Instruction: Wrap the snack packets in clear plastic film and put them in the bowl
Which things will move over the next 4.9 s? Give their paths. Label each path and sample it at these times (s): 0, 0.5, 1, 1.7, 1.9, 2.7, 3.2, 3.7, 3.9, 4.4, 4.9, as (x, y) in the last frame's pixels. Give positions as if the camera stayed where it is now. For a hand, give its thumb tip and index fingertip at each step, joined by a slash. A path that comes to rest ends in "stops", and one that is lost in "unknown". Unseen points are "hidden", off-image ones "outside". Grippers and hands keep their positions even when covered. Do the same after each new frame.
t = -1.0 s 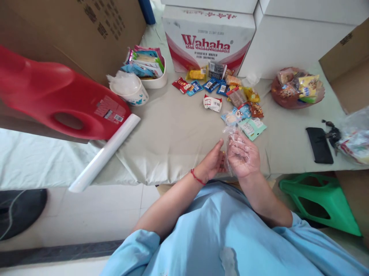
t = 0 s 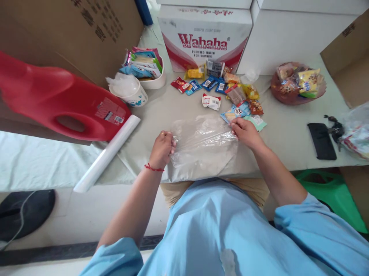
clear plastic film sheet: (204, 144) (208, 141) (211, 140) (205, 144) (208, 140) (209, 137) (209, 137) (209, 142) stops
left hand: (173, 129)/(171, 137) (192, 145)/(185, 138) (192, 144)/(190, 153) (180, 159)/(177, 165) (204, 181)/(204, 179) (208, 168)/(204, 172) (205, 144)/(204, 146) (199, 177)/(195, 183) (183, 161)/(182, 167) (185, 161)/(179, 163) (179, 159)/(176, 159)
right hand: (229, 125)/(230, 127) (228, 115)/(229, 118) (228, 119)/(224, 113) (196, 138)/(190, 132) stops

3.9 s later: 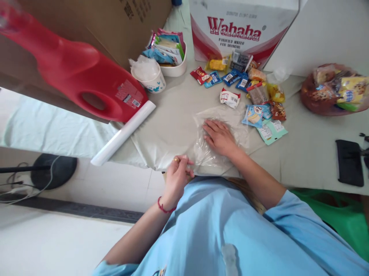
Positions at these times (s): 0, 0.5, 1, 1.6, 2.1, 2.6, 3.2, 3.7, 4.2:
clear plastic film sheet: (220, 140) (218, 141) (219, 141) (218, 142) (217, 141) (210, 143) (213, 139) (209, 140) (210, 143)
left hand: (190, 155)/(188, 160) (193, 156)/(186, 155) (187, 153)/(185, 152) (187, 170)/(180, 153) (189, 148)/(188, 153) (194, 131)/(190, 132) (190, 118)/(184, 114) (197, 136)/(196, 123) (199, 138)/(194, 122)
right hand: (205, 137)/(202, 127) (206, 138)/(202, 128) (207, 137)/(203, 128) (206, 133)/(204, 123) (203, 139)/(203, 124) (205, 137)/(204, 121) (204, 137)/(201, 126) (216, 128)/(211, 124) (260, 110)/(263, 115)

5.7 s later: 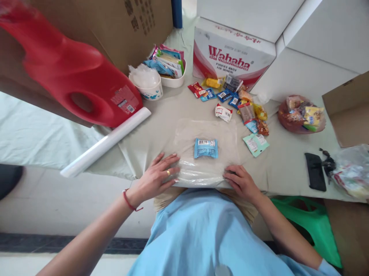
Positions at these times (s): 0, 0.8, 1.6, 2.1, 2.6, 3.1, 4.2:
clear plastic film sheet: (206, 155) (203, 143) (208, 146) (206, 147) (207, 148) (211, 146) (207, 141)
light blue snack packet: (206, 149) (206, 149) (205, 146) (205, 148) (205, 148) (203, 146) (207, 141)
left hand: (177, 179)/(180, 171) (145, 136)/(152, 131) (202, 157)/(210, 154) (186, 149)/(177, 140) (190, 149)/(188, 150) (214, 162)/(218, 150) (181, 162)/(184, 160)
right hand: (228, 180)/(223, 177) (229, 128)/(227, 127) (215, 154)/(205, 155) (209, 158)/(200, 154) (217, 160)/(210, 150) (227, 146)/(228, 139) (210, 144)/(204, 138)

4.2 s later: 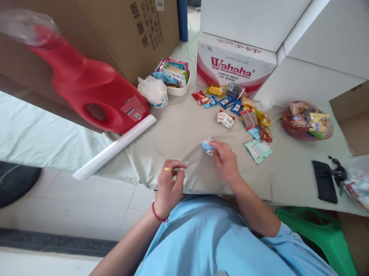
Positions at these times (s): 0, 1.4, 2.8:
clear plastic film sheet: (209, 147) (308, 108) (308, 108)
light blue snack packet: (209, 147) (308, 108) (308, 108)
white square plastic container: (176, 84) (176, 84) (233, 86)
bunch of assorted snack packets: (172, 73) (172, 73) (236, 118)
left hand: (182, 168)/(185, 166) (177, 148)/(179, 146) (213, 99)/(211, 100)
right hand: (211, 151)/(205, 145) (338, 86)/(333, 86) (274, 171)/(270, 170)

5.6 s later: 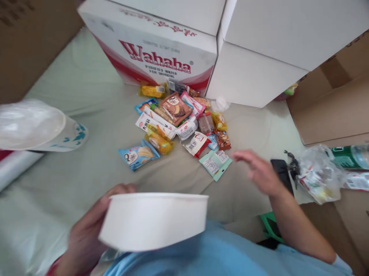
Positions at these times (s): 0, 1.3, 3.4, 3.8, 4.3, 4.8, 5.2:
white square plastic container: (155, 220) (251, 133) (251, 133) (251, 133) (251, 133) (251, 133) (243, 136)
white paper bowl with teal print: (43, 130) (109, 196) (152, 220) (240, 215) (339, 84) hidden hidden
bunch of crumpled plastic film: (24, 121) (111, 190) (229, 106) stops
left hand: (116, 192)/(130, 208) (92, 232)/(107, 221) (133, 255)/(138, 256) (172, 249)/(180, 241) (119, 230)/(122, 225) (103, 237)/(114, 236) (106, 235)/(117, 235)
right hand: (240, 172)/(232, 155) (145, 168)/(135, 157) (207, 171)/(205, 154) (259, 242)/(251, 237) (343, 88)/(357, 83) (282, 135)/(278, 136) (247, 120)/(245, 116)

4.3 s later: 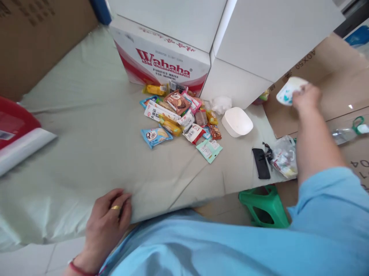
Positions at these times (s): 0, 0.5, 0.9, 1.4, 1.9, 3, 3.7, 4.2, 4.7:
crumpled clear film piece: hidden hidden hidden (225, 106) (179, 172) (156, 182) (181, 184) (176, 178) (166, 174)
left hand: (129, 201)/(132, 197) (118, 203)/(127, 202) (120, 201)/(129, 203) (116, 202)/(127, 204) (168, 177)/(169, 178) (156, 186)/(155, 191) (154, 189)/(150, 176) (153, 177)/(154, 190) (145, 173)/(155, 187)
right hand: (293, 94)/(301, 91) (259, 128)/(257, 129) (233, 114)/(231, 112) (222, 101)/(225, 102) (184, 167)/(184, 166) (177, 159)/(176, 157) (199, 170)/(200, 170) (196, 170)/(199, 169) (159, 201)/(161, 195)

